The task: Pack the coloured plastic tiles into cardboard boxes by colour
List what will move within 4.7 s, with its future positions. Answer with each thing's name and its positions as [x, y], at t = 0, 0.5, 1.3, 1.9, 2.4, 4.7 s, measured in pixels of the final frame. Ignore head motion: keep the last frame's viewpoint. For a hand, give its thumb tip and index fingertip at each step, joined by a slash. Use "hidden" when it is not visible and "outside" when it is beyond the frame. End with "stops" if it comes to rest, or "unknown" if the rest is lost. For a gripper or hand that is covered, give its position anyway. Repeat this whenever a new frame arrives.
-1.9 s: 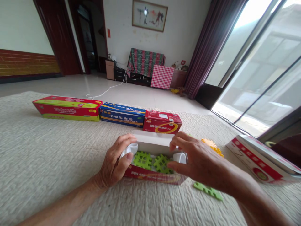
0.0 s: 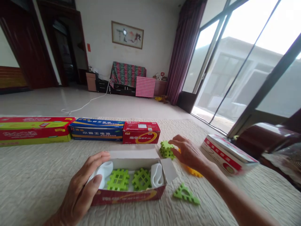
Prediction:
red cardboard box with white lining: [129, 185] [130, 184] [128, 185] [114, 192] [129, 184] [124, 186]
green square lattice tile: [167, 147] [167, 148] [143, 162] [111, 180] [114, 180] [114, 180]
solid green square tile: hidden hidden [165, 146] [165, 146] [165, 146] [138, 181]
right hand: [173, 148]/[167, 144] [176, 154]/[174, 155] unknown

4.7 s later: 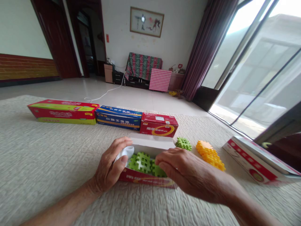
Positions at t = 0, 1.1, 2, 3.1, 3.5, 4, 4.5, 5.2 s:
green square window tile: [183, 143] [183, 143] [161, 165] [157, 168] [157, 167] [161, 168] stops
green square open-centre tile: hidden hidden hidden [184, 144] [184, 144] [184, 144] [183, 143] [138, 162]
left hand: [124, 155]/[133, 145] [124, 156]/[132, 145] [124, 155]/[133, 144] [125, 156]/[133, 144] [125, 156]/[133, 144] [124, 156]/[132, 144] [124, 156]/[132, 144] [125, 156]/[129, 140]
right hand: [164, 165]/[167, 176] [190, 145]/[178, 135] [164, 175]/[155, 157] [166, 168]/[162, 170] [166, 170]/[172, 181] [191, 141]/[184, 136] [189, 145]/[182, 139] [155, 157]/[131, 156]

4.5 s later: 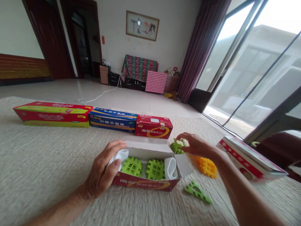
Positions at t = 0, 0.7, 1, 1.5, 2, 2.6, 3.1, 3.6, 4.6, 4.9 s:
red cardboard box with white lining: [144, 172] [137, 177] [139, 175] [145, 172] [145, 172] [144, 173] stops
green square open-centre tile: [178, 144] [133, 165] stops
green square frame tile: hidden hidden hidden [178, 148] [177, 148] [180, 136] [157, 165] [154, 165] [152, 171] [154, 169]
right hand: [184, 146]/[177, 140] [150, 160]/[125, 159] [153, 151]/[127, 151] [188, 147]/[177, 139] [182, 150]/[175, 146] [180, 144]/[176, 129] [159, 158]/[158, 158] [154, 157]/[156, 154] [160, 170]/[166, 181] [160, 171]/[168, 179]

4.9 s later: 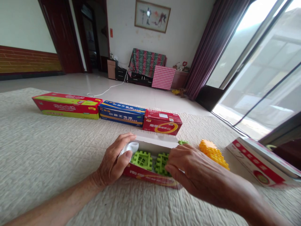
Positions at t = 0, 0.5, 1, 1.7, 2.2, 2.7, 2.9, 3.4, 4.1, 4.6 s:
green square cut-out tile: [183, 143] [183, 143] [187, 146] [143, 156] [141, 160] stops
green square window tile: hidden hidden hidden [186, 146] [186, 146] [186, 145] [186, 129] [166, 162] [164, 165] [164, 165]
right hand: [170, 166]/[178, 174] [190, 144]/[191, 155] [190, 150]/[183, 143] [151, 167]/[147, 153] [192, 138]/[186, 132] [188, 149]/[183, 142] [187, 138]/[183, 127] [175, 171]/[164, 152] [220, 188]/[217, 182] [208, 195]/[200, 184]

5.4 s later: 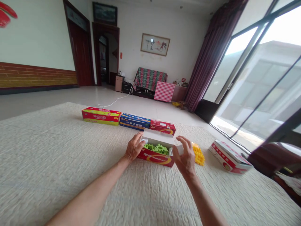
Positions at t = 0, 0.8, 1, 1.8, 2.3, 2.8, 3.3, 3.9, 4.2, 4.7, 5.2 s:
red cardboard box with white lining: [157, 153] [156, 154] [157, 154] [155, 153] [156, 153] [155, 153] [157, 152] [158, 151] [155, 149] [179, 138] [189, 128]
left hand: [144, 140]/[144, 133] [145, 140]/[143, 134] [144, 141]/[145, 134] [139, 136]/[144, 134] [143, 138]/[145, 134] [142, 138]/[145, 134] [143, 140]/[145, 135] [143, 142]/[145, 136] [142, 141]/[143, 135] [144, 141]/[145, 138] [158, 149]/[161, 150]
right hand: [175, 146]/[176, 139] [175, 151]/[175, 143] [174, 153]/[172, 143] [172, 153]/[172, 150] [172, 154]/[172, 150] [173, 153]/[172, 152] [175, 154]/[172, 153] [172, 156]/[172, 153] [168, 157]/[165, 151] [188, 142]/[181, 131] [193, 130]/[189, 124]

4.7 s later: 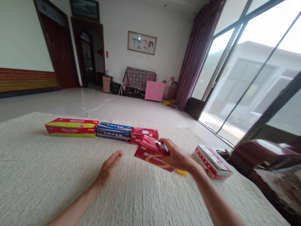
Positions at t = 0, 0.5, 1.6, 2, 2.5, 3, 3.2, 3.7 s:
red cardboard box with white lining: [154, 154] [172, 134] [170, 136] stops
white cardboard box with red stripe: [212, 161] [212, 161] [210, 163] [200, 153] [152, 164] [157, 164] [158, 163] [160, 166]
left hand: [119, 158]/[122, 152] [138, 163]/[142, 163] [138, 163]/[140, 163] [139, 163]/[142, 161] [143, 163]/[140, 149] [146, 157]/[143, 146] [146, 160]/[144, 146] [148, 165]/[145, 148]
right hand: [166, 156]/[158, 143] [176, 136]/[172, 129] [202, 156]/[208, 150] [195, 153]/[198, 138] [154, 170]/[149, 152] [172, 167]/[164, 158] [171, 161]/[164, 156] [173, 144]/[172, 142]

